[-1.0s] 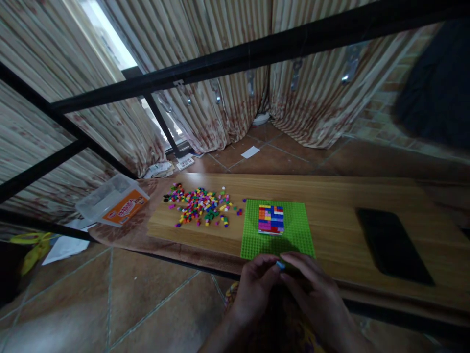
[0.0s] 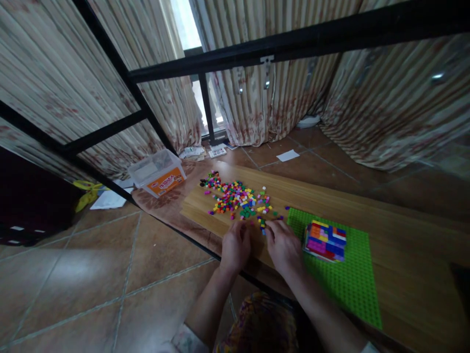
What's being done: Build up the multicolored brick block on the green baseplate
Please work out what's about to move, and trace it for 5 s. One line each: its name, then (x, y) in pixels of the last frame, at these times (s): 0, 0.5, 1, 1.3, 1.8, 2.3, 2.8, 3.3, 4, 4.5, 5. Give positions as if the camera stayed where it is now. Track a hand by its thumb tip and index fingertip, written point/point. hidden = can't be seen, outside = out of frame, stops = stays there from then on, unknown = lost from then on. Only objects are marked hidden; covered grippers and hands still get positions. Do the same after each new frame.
green brick: hidden (256, 214) (270, 236) (336, 260) (340, 243) (332, 239) hidden hidden hidden hidden hidden
right hand: (268, 228)/(263, 224) (252, 214)/(253, 214) (269, 239)/(265, 234) (336, 265)/(331, 254) (344, 248)/(338, 239) (335, 242)/(327, 242) (350, 244)/(351, 235) (335, 235)/(349, 224) (335, 236)/(341, 227) (385, 266)/(378, 256) (378, 270)/(368, 260)

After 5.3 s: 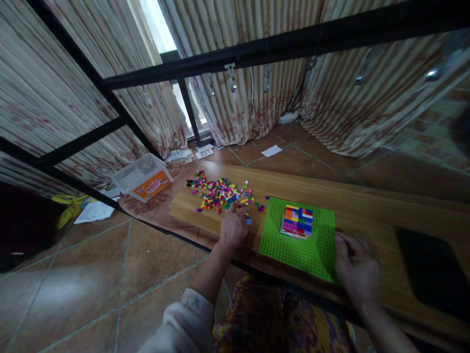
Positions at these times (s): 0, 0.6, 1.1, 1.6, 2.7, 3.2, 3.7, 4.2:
left hand: (242, 217)/(249, 209) (222, 211)/(224, 206) (225, 210)/(228, 206) (259, 224)/(254, 219) (312, 222)/(316, 224) (310, 224)/(315, 223) (310, 229)/(312, 224) (310, 235)/(314, 224)

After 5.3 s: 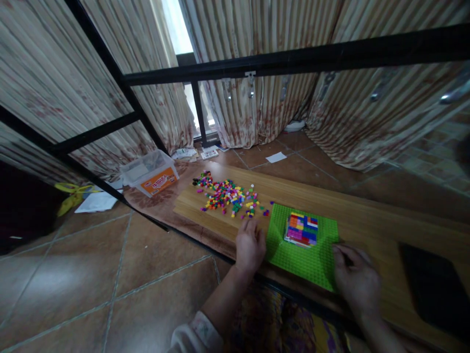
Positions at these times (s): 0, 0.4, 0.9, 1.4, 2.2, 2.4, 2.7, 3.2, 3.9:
light blue square brick: (255, 225) (255, 226) (296, 231) (302, 230) hidden hidden hidden (302, 231) (302, 231)
left hand: (260, 231)/(263, 222) (254, 228)/(258, 226) (294, 235)/(300, 230) (299, 234)/(307, 226) (304, 225)/(294, 208) (304, 225)/(296, 210) (304, 226)/(296, 211) (278, 221)/(274, 216) (242, 221)/(242, 215)

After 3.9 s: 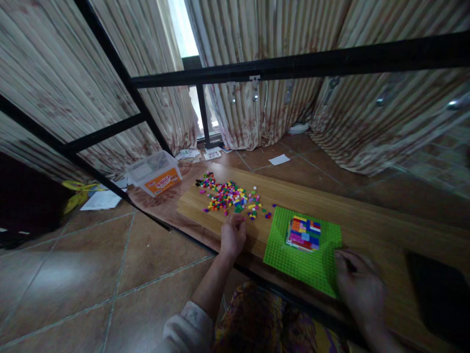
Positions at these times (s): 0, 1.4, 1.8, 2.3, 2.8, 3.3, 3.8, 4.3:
left hand: (244, 223)/(244, 217) (302, 242)/(308, 244) (302, 240)/(306, 244) (300, 243)/(306, 242) (298, 244)/(306, 242) (256, 234)/(261, 231) (252, 213)/(256, 209) (255, 206)/(258, 207)

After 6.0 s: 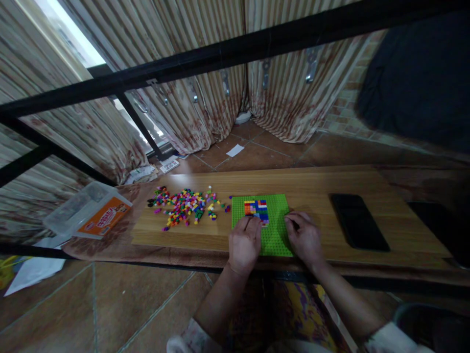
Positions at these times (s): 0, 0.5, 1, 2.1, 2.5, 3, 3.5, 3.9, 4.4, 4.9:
left hand: (259, 224)/(264, 223) (260, 222)/(263, 224) (257, 220)/(246, 211) (258, 223)/(249, 214) (253, 241)/(247, 221) (217, 230)/(214, 221) (193, 218)/(195, 212) (197, 214)/(203, 210) (198, 216)/(203, 211) (211, 215)/(211, 209)

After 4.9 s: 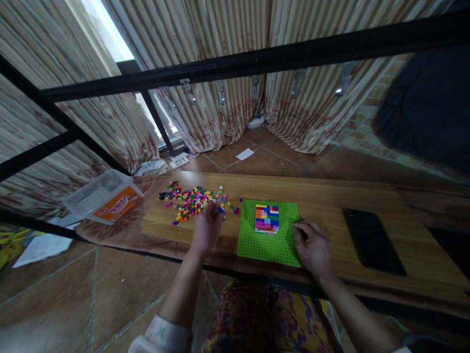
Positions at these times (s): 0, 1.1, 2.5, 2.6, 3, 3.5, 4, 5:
small blue brick: (220, 210) (253, 228) (259, 218) (259, 219) hidden hidden hidden hidden
small dark green brick: hidden (219, 239) (219, 239) (219, 239) (219, 239) (205, 248) (208, 236) (213, 217)
left hand: (222, 215)/(222, 209) (255, 227)/(263, 219) (260, 221)/(261, 214) (260, 221)/(259, 214) (260, 221)/(256, 212) (213, 243)/(212, 235) (217, 243)/(221, 240) (214, 222)/(215, 217)

